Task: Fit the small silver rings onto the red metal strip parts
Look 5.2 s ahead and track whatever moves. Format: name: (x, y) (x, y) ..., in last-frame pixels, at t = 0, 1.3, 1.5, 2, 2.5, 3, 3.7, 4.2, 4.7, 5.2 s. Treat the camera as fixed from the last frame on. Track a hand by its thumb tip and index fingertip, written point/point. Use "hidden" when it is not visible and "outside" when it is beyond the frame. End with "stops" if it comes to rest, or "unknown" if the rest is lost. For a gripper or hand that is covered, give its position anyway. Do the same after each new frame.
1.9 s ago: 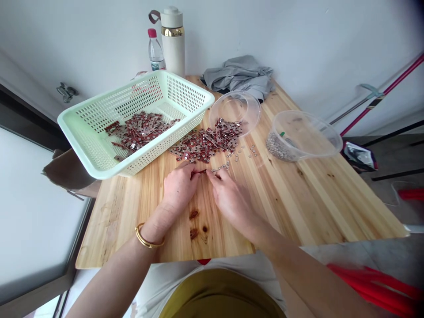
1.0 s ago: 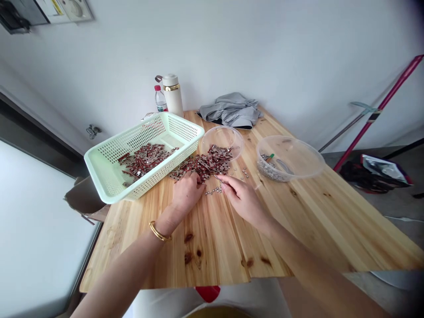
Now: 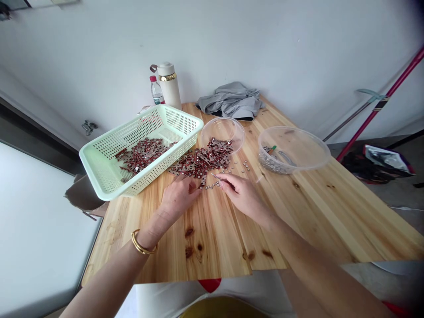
small red-handled screwdriver: (224, 181) (237, 171) (234, 176) (219, 193) (215, 202) (231, 170) (210, 194) (233, 174) (216, 188) (209, 194)
red metal strip: (198, 186) (205, 196) (207, 196) (205, 193) (205, 193) (206, 193) (200, 193) (205, 194) (203, 194) (198, 194)
left hand: (197, 187)/(194, 188) (201, 198)/(202, 199) (202, 197)/(203, 199) (202, 195)/(204, 195) (201, 195)/(202, 195) (201, 195)/(202, 195) (201, 195)/(201, 195) (201, 196)/(199, 197) (200, 197)/(201, 196) (196, 196)/(200, 196)
right hand: (222, 181)/(214, 176) (232, 172)/(232, 175) (228, 177)/(227, 180) (214, 190)/(214, 196) (218, 201)/(208, 196) (227, 171)/(226, 174) (208, 194)/(208, 199) (226, 173)/(225, 176) (211, 186)/(210, 189) (203, 193)/(202, 197)

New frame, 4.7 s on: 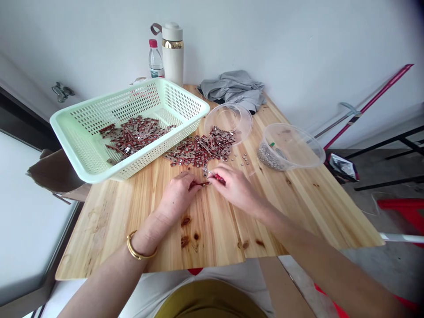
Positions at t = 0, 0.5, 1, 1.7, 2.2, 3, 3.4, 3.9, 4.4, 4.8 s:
small red-handled screwdriver: (217, 178) (208, 184) (220, 182) (214, 186) (219, 186) (214, 185) (211, 186) (211, 186) (209, 190) (212, 190)
right hand: (212, 175)/(211, 179) (203, 183)/(201, 186) (213, 181)/(206, 178) (216, 186)/(207, 182) (224, 188)/(212, 180) (220, 190)/(208, 183) (218, 192)/(206, 181) (216, 193)/(204, 183) (212, 194)/(199, 185) (214, 193)/(199, 185)

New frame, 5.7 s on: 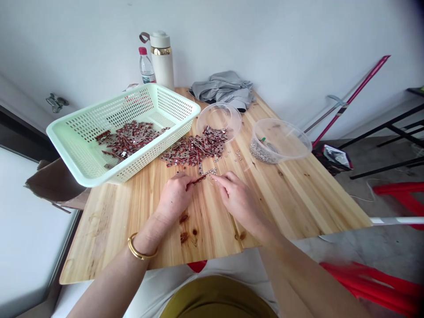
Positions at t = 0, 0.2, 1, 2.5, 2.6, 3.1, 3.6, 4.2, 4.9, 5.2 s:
small red-handled screwdriver: (217, 182) (215, 182) (216, 182) (217, 176) (217, 176) (223, 178) (214, 178) (223, 180) (211, 175) (204, 179)
red metal strip: hidden hidden hidden hidden hidden (202, 179) (202, 182) (201, 182) (199, 182) (193, 179)
left hand: (190, 184)/(198, 181) (190, 184)/(198, 182) (190, 184)/(198, 181) (195, 167)/(201, 166) (198, 166)/(200, 168) (197, 179)/(198, 183) (197, 182)/(201, 183) (194, 182)/(196, 185) (193, 179)/(196, 183) (192, 179)/(199, 179)
right hand: (219, 185)/(207, 177) (217, 185)/(206, 178) (217, 189)/(205, 180) (219, 177)/(217, 180) (219, 177)/(217, 180) (221, 177)/(219, 181) (212, 177)/(210, 182) (222, 179)/(213, 177) (207, 174)/(208, 178) (201, 179)/(201, 183)

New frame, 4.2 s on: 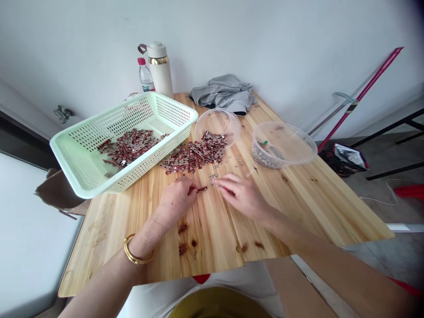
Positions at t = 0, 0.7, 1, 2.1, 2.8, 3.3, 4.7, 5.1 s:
small red-handled screwdriver: (223, 187) (211, 182) (204, 186) (220, 174) (206, 186) (199, 189) (206, 195) (206, 192)
red metal strip: (201, 189) (198, 189) (193, 186) (196, 190) (192, 190) (189, 189) (197, 185) (196, 186)
left hand: (193, 189)/(195, 192) (192, 186)/(195, 190) (192, 186)/(199, 186) (190, 192)/(198, 190) (189, 191)/(198, 189) (187, 191)/(194, 184) (188, 189)/(195, 189) (189, 189)/(199, 185)
right hand: (222, 186)/(213, 184) (207, 181)/(207, 185) (200, 186)/(201, 190) (217, 173)/(217, 176) (202, 183)/(201, 187) (196, 190)/(196, 194) (209, 203)/(198, 190) (210, 196)/(199, 187)

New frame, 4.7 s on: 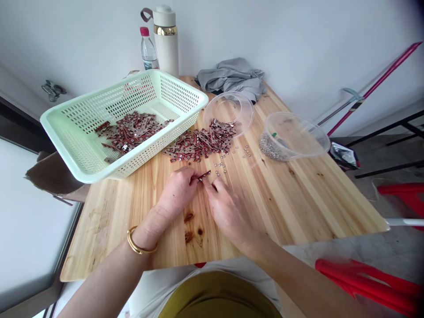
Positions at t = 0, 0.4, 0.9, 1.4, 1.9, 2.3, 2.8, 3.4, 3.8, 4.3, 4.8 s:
small red-handled screwdriver: (212, 185) (214, 182) (214, 182) (219, 179) (216, 180) (216, 179) (231, 175) (237, 170) (231, 170) (230, 170) (233, 177)
short red metal piece: hidden hidden hidden hidden hidden hidden hidden (187, 165) (201, 172) (205, 171) (206, 172)
left hand: (194, 179)/(202, 179) (196, 179)/(205, 174) (196, 179)/(205, 176) (196, 179)/(206, 173) (195, 180)/(206, 173) (195, 179)/(206, 175) (173, 155)/(184, 146) (184, 168)/(190, 170) (204, 169)/(200, 177) (210, 170)/(202, 172) (211, 172)/(204, 175)
right hand: (216, 194)/(204, 180) (217, 186)/(205, 176) (217, 189)/(205, 178) (222, 180)/(211, 173) (221, 183)/(209, 174) (221, 182)/(210, 173) (231, 178)/(220, 170) (232, 171)/(228, 172) (226, 169)/(224, 172) (228, 172)/(229, 176) (231, 178)/(227, 180)

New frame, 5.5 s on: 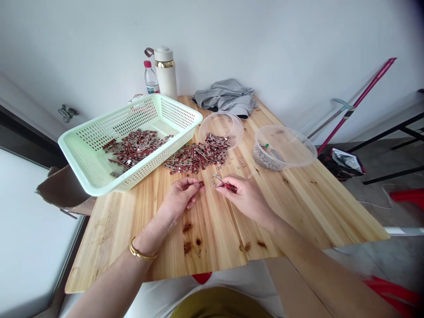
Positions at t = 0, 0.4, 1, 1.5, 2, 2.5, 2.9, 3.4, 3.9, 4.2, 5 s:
small red-handled screwdriver: (229, 186) (217, 183) (211, 189) (216, 197) (216, 203) (213, 205) (213, 204) (218, 180) (221, 184) (224, 183) (226, 189)
short red metal piece: (201, 184) (201, 185) (198, 191) (199, 192) (200, 196) (201, 197) (201, 196) hidden hidden hidden hidden
red metal strip: hidden hidden hidden hidden hidden hidden hidden hidden (201, 191) (201, 191) (207, 200)
left hand: (205, 182)/(200, 185) (205, 185)/(201, 187) (202, 192)/(200, 192) (201, 194)/(199, 192) (193, 197)/(194, 201) (193, 197)/(194, 200) (193, 196)/(194, 199) (185, 168)/(191, 164) (193, 187)/(199, 181) (197, 182)/(205, 184) (205, 202)/(210, 198)
right hand: (219, 187)/(219, 190) (208, 184)/(207, 186) (206, 187)/(205, 192) (208, 194)/(201, 195) (217, 202)/(205, 194) (214, 207)/(202, 198) (216, 206)/(202, 199) (216, 183)/(216, 185) (219, 186)/(216, 186) (219, 185)/(217, 186) (219, 189)/(218, 194)

